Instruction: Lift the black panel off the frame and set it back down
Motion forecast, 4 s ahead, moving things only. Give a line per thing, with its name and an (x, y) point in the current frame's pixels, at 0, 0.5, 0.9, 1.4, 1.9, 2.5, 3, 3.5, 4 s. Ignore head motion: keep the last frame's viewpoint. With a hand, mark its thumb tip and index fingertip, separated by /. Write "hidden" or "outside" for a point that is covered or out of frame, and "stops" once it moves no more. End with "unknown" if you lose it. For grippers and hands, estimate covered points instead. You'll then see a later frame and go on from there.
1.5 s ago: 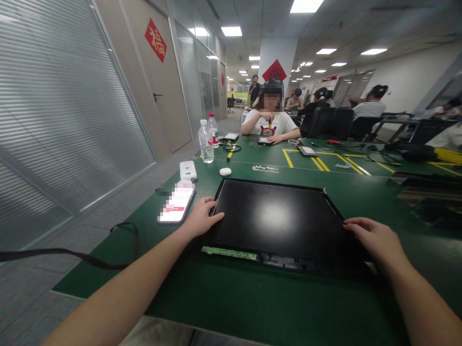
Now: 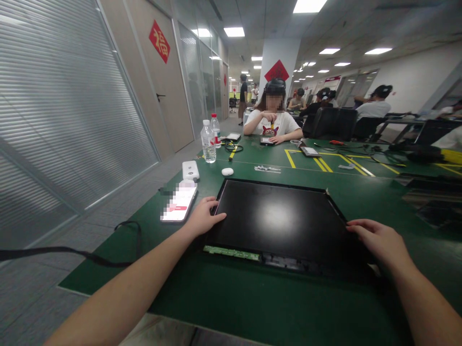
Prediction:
left hand: (224, 214)/(221, 207) (224, 215)/(222, 207) (225, 215)/(222, 209) (220, 211)/(218, 199) (215, 210)/(218, 207) (219, 201)/(219, 193) (219, 200)/(214, 192) (224, 205)/(224, 192) (221, 202)/(226, 194)

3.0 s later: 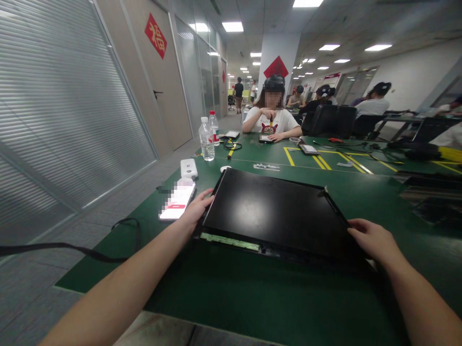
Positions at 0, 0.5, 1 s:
left hand: (218, 198)/(213, 190) (222, 203)/(222, 190) (219, 200)/(224, 192)

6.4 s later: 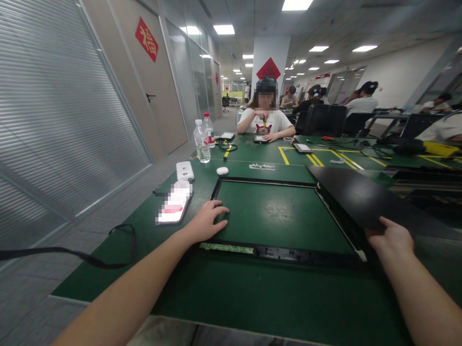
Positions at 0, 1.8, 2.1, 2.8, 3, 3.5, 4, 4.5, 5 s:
black flat panel: hidden hidden (293, 201) (255, 200) (261, 200) (267, 202) (267, 204) stops
left hand: (227, 223)/(229, 214) (202, 186)/(217, 187) (210, 194)/(218, 183) (197, 188)/(203, 175) (205, 191)/(211, 178) (214, 198)/(218, 184) (214, 199)/(218, 185) (215, 199)/(219, 187) (216, 201)/(220, 190)

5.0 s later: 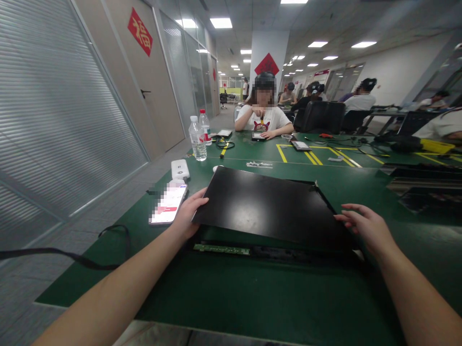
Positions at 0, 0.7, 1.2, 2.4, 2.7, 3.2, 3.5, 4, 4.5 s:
left hand: (211, 200)/(216, 189) (211, 201)/(216, 191) (214, 199)/(216, 190) (216, 211)/(212, 208) stops

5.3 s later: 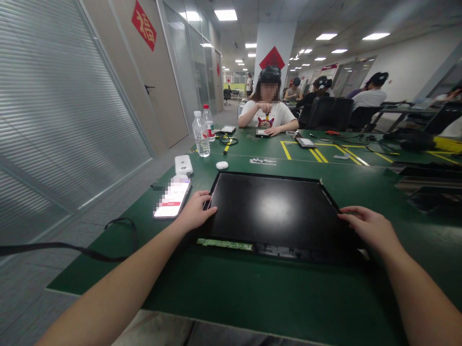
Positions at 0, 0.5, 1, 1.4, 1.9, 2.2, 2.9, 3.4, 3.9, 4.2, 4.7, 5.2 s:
left hand: (217, 208)/(215, 202) (218, 209)/(214, 203) (220, 210)/(215, 204) (219, 210)/(216, 204) (218, 220)/(222, 207) (216, 236)/(227, 220) (215, 235)/(226, 227) (219, 215)/(221, 204) (208, 205)/(215, 201) (208, 206)/(216, 202) (208, 205)/(214, 195) (211, 200)/(220, 194)
right hand: (340, 214)/(340, 214) (340, 213)/(339, 214) (340, 213)/(341, 214) (340, 215)/(340, 215) (342, 212)/(340, 212) (335, 216)/(329, 210) (333, 217)/(326, 213) (335, 216)/(329, 212) (341, 218)/(335, 214) (342, 221)/(333, 214) (346, 222)/(335, 214) (341, 219)/(336, 214)

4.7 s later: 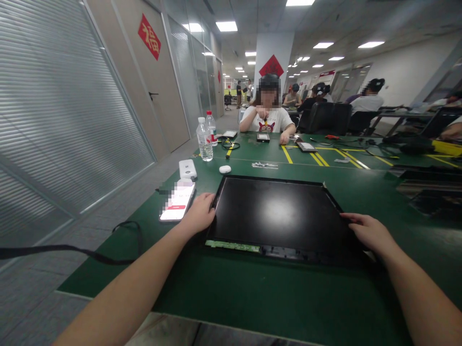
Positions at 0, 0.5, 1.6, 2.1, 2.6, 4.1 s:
black flat panel: (280, 212) (280, 209) (280, 208) (279, 208) (280, 208) (285, 200)
left hand: (213, 208)/(218, 199) (216, 203)/(224, 198) (222, 198)/(220, 190) (222, 198)/(227, 190) (228, 204)/(227, 192) (225, 196)/(224, 182)

